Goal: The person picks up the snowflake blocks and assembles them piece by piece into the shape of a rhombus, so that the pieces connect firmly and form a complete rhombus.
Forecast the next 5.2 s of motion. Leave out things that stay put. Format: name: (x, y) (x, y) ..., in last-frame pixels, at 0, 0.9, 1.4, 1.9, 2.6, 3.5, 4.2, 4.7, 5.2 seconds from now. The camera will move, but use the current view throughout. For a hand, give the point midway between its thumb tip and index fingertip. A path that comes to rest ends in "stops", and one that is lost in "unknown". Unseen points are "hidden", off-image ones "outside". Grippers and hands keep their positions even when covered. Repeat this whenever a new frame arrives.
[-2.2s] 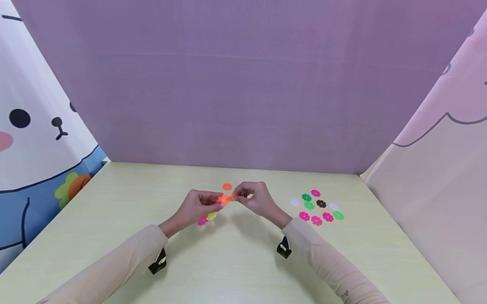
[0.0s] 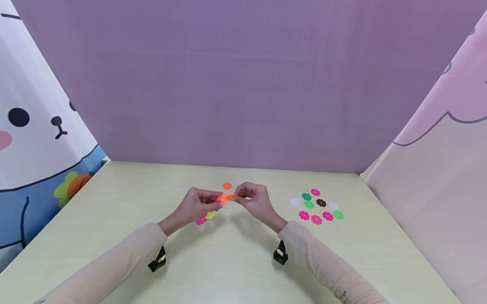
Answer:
right hand: (232, 198) (232, 198) (235, 195) (232, 198) (232, 200) (231, 201) (229, 203) (232, 196) (230, 185)

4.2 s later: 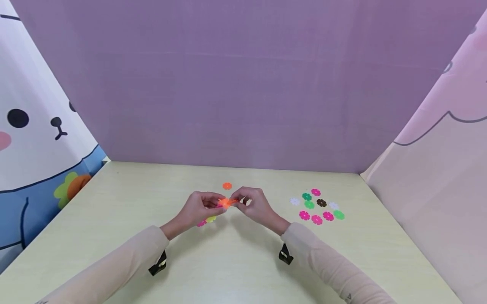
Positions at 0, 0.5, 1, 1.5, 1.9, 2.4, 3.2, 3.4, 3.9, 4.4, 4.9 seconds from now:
orange snowflake block: (227, 186) (227, 186) (227, 186) (227, 185) (227, 185) (228, 186) (233, 182) (234, 183) (236, 188) (236, 191) (237, 192)
right hand: (229, 203) (232, 196) (230, 185) (226, 185) (225, 186) (227, 186) (232, 181) (233, 181) (237, 186) stops

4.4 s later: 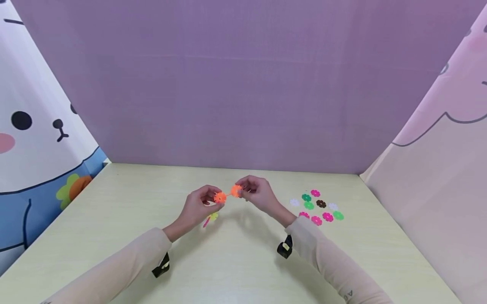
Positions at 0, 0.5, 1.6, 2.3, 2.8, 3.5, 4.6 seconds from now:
right hand: (236, 189) (236, 190) (235, 192) (234, 191) (247, 194) (285, 200) (294, 201)

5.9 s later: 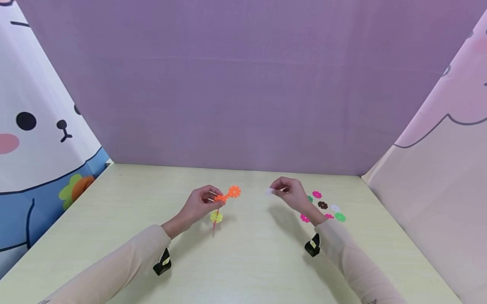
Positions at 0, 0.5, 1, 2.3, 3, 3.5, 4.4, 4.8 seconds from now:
white snowflake block: (270, 191) (256, 185) (246, 187) (245, 190) (244, 191) (243, 189) stops
right hand: (271, 190) (256, 184) (247, 186) (244, 190) (244, 191) (243, 189) (253, 189) (279, 196)

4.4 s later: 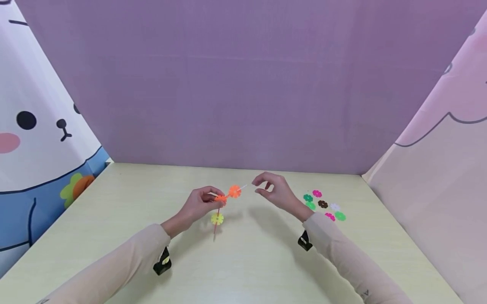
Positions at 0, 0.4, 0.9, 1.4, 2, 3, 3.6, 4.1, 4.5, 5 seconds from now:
pink snowflake block: hidden (306, 217) (306, 217) (305, 216) (305, 214) (291, 198) (264, 186) (249, 174) (245, 175) (243, 176)
right hand: (253, 188) (278, 195) (298, 209) (304, 218) (304, 218) (290, 197) (265, 183) (249, 171) (244, 171) (243, 173)

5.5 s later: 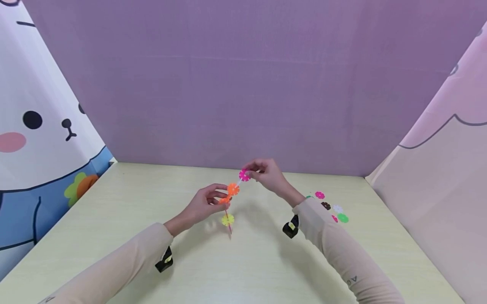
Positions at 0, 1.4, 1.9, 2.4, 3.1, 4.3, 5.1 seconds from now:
multicolored snowflake block chain: (226, 210) (225, 208) (223, 206) (222, 208) (221, 209) (217, 209) (213, 210)
orange snowflake block: (234, 189) (229, 188) (228, 187) (228, 187) (229, 188) (224, 187) (220, 188)
white snowflake block: (239, 182) (235, 181) (234, 180) (234, 180) (235, 182) (229, 181) (225, 181)
pink snowflake block: (244, 176) (239, 175) (238, 174) (238, 174) (240, 176) (233, 174) (229, 174)
left hand: (227, 197) (231, 190) (229, 186) (229, 186) (230, 187) (224, 187) (220, 188)
right hand: (243, 172) (237, 171) (238, 170) (237, 172) (238, 174) (267, 184) (309, 205)

